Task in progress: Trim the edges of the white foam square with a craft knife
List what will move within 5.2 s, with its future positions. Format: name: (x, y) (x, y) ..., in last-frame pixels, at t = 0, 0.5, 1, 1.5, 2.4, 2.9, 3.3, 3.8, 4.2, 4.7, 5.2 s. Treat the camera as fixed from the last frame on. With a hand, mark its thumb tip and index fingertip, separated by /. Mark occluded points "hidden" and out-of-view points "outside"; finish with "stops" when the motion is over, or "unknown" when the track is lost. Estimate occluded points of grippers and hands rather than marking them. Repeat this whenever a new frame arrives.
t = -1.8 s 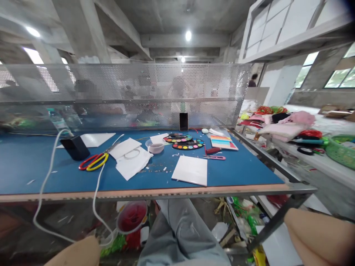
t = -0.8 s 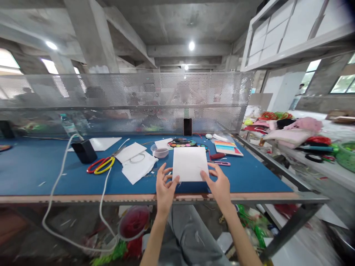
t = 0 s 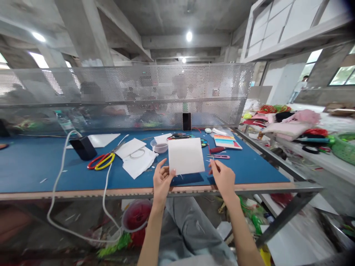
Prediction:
white foam square: (186, 156) (202, 165) (209, 168) (207, 168) (200, 147) (185, 159) (181, 168) stops
left hand: (176, 169)/(166, 159) (183, 172)/(177, 163) (182, 172)/(185, 169) (182, 169)/(185, 171) (184, 160)/(178, 156) (180, 164)/(180, 165) (179, 166)/(176, 160) (179, 167)/(176, 160) (180, 168)/(177, 161) stops
right hand: (211, 160)/(210, 168) (219, 167)/(215, 163) (216, 175)/(214, 170) (216, 176)/(214, 170) (209, 149)/(207, 149) (203, 159)/(200, 156) (202, 161)/(199, 159) (201, 163)/(200, 163) stops

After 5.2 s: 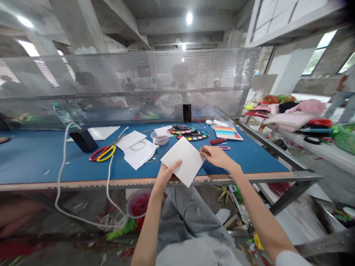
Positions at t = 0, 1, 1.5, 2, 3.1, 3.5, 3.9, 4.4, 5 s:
white foam square: (184, 160) (180, 159) (178, 157) (177, 155) (175, 152) (174, 150) (174, 152) stops
red-handled tool: (218, 141) (218, 141) (218, 141) (218, 141) (218, 141) (218, 141) (218, 141) (218, 140) (220, 129)
pack of colored paper: (227, 133) (227, 133) (227, 133) (227, 133) (227, 133) (227, 130) (221, 127) stops
left hand: (182, 160)/(178, 155) (179, 157)/(175, 153) (178, 156)/(174, 152) (176, 154)/(171, 150) (174, 152)/(168, 148) (175, 151)/(167, 147) (175, 151)/(167, 148) stops
right hand: (202, 153)/(201, 155) (199, 154)/(198, 147) (199, 152)/(195, 150) (197, 163)/(193, 163) (245, 205)/(245, 206) (239, 133)/(242, 137) (233, 128)/(230, 131) (223, 140)/(214, 139) (222, 132)/(221, 128)

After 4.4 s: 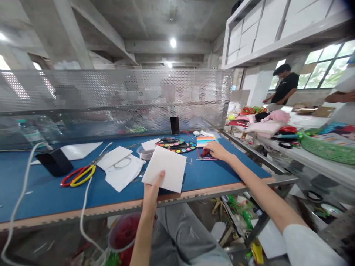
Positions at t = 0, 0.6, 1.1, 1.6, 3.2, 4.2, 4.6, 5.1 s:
red-handled tool: (206, 152) (208, 142) (204, 146) (201, 150) (204, 146) stops
right hand: (211, 152)/(203, 151) (210, 144)/(209, 140) (203, 148)/(206, 145) (203, 148)/(207, 150) (226, 134)/(219, 147) (186, 159)/(184, 164) (186, 166)/(185, 162) (186, 169)/(184, 170)

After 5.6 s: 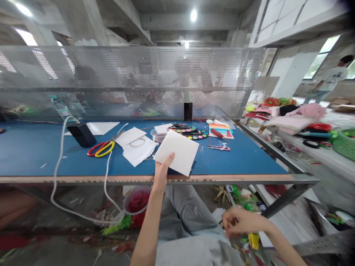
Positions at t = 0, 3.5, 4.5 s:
white foam square: (176, 152) (177, 154) (191, 140)
left hand: (175, 152)/(168, 146) (175, 152)/(170, 146) (190, 135)/(188, 134)
right hand: (226, 231)/(230, 232) (237, 219)/(229, 227) unknown

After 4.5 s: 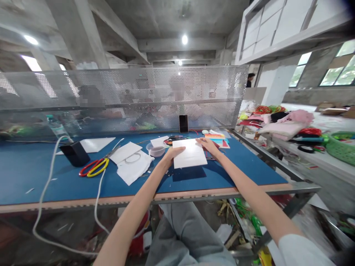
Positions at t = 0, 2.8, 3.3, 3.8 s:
white foam square: (189, 153) (196, 144) (192, 141) (193, 141)
left hand: (186, 148)/(185, 147) (181, 142)/(183, 146) (180, 144)/(179, 145) (179, 144)/(178, 143)

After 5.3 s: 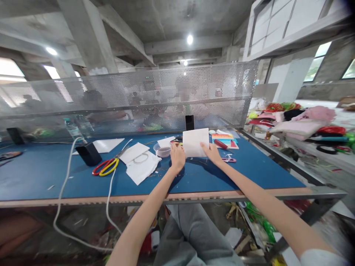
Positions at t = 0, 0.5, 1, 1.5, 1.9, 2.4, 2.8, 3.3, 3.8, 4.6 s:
white foam square: (196, 143) (196, 143) (197, 141) (197, 145) (192, 163) stops
left hand: (182, 149)/(184, 150) (187, 146)/(186, 148) (208, 154)/(208, 157) (193, 144)/(191, 144) (184, 140)/(186, 145) (179, 139)/(190, 143) (179, 138)/(186, 146) (193, 147)/(195, 151) (195, 150)/(195, 152) (185, 139)/(179, 150)
right hand: (201, 142)/(199, 146) (200, 143)/(198, 145) (203, 139)/(202, 145) (199, 144)/(198, 147) (195, 158)/(199, 153) (195, 145)/(192, 153) (189, 164)/(190, 164) (196, 147)/(195, 149) (196, 150)/(194, 148) (206, 140)/(202, 142)

